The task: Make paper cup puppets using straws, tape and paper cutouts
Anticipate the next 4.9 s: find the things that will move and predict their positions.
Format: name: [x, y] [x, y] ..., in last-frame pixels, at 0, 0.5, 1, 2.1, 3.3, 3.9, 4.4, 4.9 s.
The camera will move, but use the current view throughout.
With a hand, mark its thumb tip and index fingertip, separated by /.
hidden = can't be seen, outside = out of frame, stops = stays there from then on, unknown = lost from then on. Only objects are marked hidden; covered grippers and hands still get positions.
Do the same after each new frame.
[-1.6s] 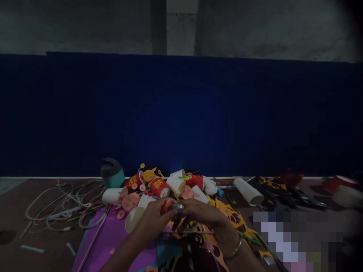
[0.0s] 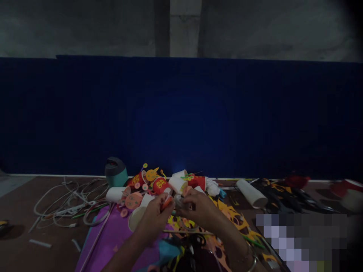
orange and white straw bundle: [167, 202] [167, 203] [169, 206] [161, 210] [166, 204] [165, 205] [162, 201] [166, 204]
clear tape roll: [180, 202] [180, 203] [180, 205] [189, 197] [183, 205] [183, 210] [185, 211] [190, 207]
left hand: [173, 200]/[168, 210] [174, 205]/[171, 208] [173, 206]/[172, 211] [172, 197]/[169, 203] [180, 205]/[176, 201] [178, 206]/[177, 208] [174, 202]/[170, 196] [175, 205]/[177, 203]
right hand: [177, 213]/[182, 211] [178, 214]/[183, 211] [181, 212]/[182, 214] [185, 198]/[185, 201] [181, 199]/[180, 206] [177, 217]/[179, 219] [185, 223]/[175, 203] [187, 215]/[181, 199]

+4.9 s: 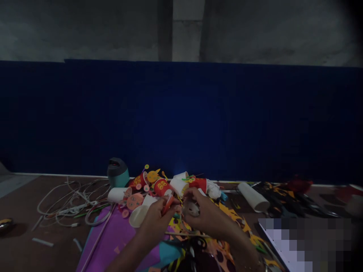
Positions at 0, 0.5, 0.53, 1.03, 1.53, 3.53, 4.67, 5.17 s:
clear tape roll: [192, 209] [192, 210] [192, 210] [188, 211] [191, 207] [185, 204] stops
left hand: [177, 206]/[178, 204] [179, 209]/[176, 219] [179, 209]/[176, 219] [177, 207]/[174, 217] [176, 208]/[178, 213] [174, 198]/[177, 196] stops
right hand: [188, 216]/[183, 200] [189, 219]/[182, 205] [189, 219]/[182, 205] [188, 215]/[181, 211] [185, 212]/[182, 213] [179, 202]/[180, 206] [180, 204]/[174, 197] [179, 205]/[173, 195]

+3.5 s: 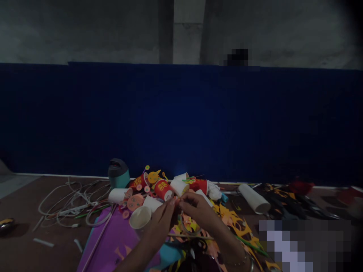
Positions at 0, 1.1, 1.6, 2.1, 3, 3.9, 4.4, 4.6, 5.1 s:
orange and white straw bundle: [175, 206] [173, 203] [173, 203] [173, 206] [176, 209] [170, 204] [168, 211] [169, 211] [164, 225]
clear tape roll: [185, 206] [186, 205] [184, 205] [184, 206] [188, 208] [181, 209] [181, 205] [183, 204] [184, 222]
left hand: [174, 199]/[177, 197] [174, 199]/[177, 201] [175, 199]/[177, 199] [172, 198]/[174, 204] [181, 205]/[177, 220] [176, 197]/[173, 204] [179, 200]/[177, 209] [179, 200]/[176, 210] [181, 208]/[177, 214]
right hand: [179, 203]/[181, 207] [181, 205]/[174, 198] [180, 206]/[174, 195] [178, 206]/[175, 200] [181, 210]/[176, 208] [181, 224]/[178, 197] [185, 209]/[174, 198] [184, 212]/[175, 192] [184, 214]/[176, 210]

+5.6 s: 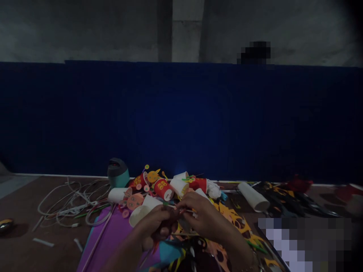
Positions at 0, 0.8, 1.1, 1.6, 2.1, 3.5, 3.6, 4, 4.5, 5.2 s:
orange and white straw bundle: [164, 225] [172, 215] [168, 206] [166, 204] [165, 205] [157, 228] [157, 231] [169, 210] [169, 207] [167, 207]
clear tape roll: [185, 221] [186, 222] [184, 205] [183, 206] [182, 205] [179, 208] [181, 209] [182, 207] stops
left hand: [180, 208]/[177, 218] [177, 214]/[179, 217] [173, 203]/[173, 207] [174, 200]/[174, 204] [175, 200]/[176, 206] [177, 207]/[173, 214] [178, 208]/[173, 209] [171, 211]/[176, 203] [170, 204]/[176, 198] [174, 207]/[177, 203]
right hand: [186, 212]/[176, 211] [184, 212]/[181, 215] [182, 207]/[179, 199] [181, 210]/[179, 201] [179, 209]/[176, 201] [181, 211]/[170, 199] [180, 211]/[169, 203] [181, 205]/[176, 204] [181, 212]/[176, 192] [181, 208]/[178, 191]

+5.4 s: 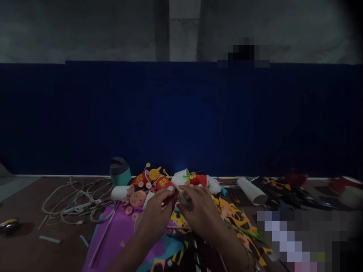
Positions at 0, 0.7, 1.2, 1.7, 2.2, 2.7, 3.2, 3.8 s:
orange and white straw bundle: [169, 202] [169, 203] [176, 208] [182, 212] [183, 206] hidden hidden [185, 214]
clear tape roll: [185, 199] [180, 200] [178, 217] [176, 216] [181, 220] [181, 221] [178, 218] [178, 218]
black-handled scissors: [188, 240] [188, 240] [191, 235] [193, 232] [198, 213] [198, 213] [196, 213] [193, 201]
left hand: [175, 198]/[178, 198] [171, 198]/[175, 199] [173, 205]/[177, 209] [178, 203]/[179, 204] [182, 206]/[183, 205] [183, 207]/[185, 207] [184, 195]/[184, 195] [186, 191]/[184, 192]
right hand: [182, 203]/[179, 187] [178, 206]/[175, 193] [196, 234]/[191, 228] [205, 243]/[195, 239] [205, 226]/[193, 210] [204, 223]/[193, 213] [205, 222]/[197, 214] [183, 211]/[189, 199]

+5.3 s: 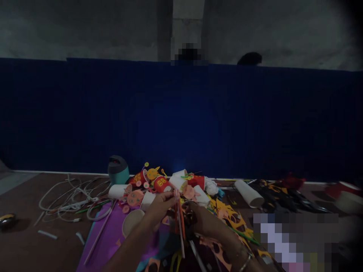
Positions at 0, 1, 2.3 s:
orange and white straw bundle: [180, 223] [183, 218] [181, 211]
white paper cup: [134, 224] [134, 224] [163, 220]
left hand: [180, 196]/[182, 198] [179, 203]/[181, 197] [171, 227]/[168, 205]

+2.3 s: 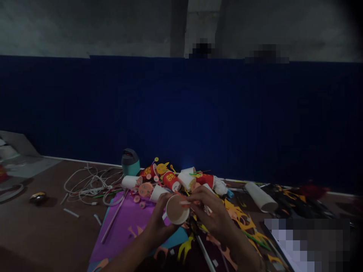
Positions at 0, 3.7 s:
orange and white straw bundle: [192, 204] [171, 238]
white paper cup: [176, 210] [164, 183]
left hand: [181, 218]/[178, 197] [167, 178]/[164, 176]
right hand: [193, 205]/[186, 202] [199, 223]/[196, 223]

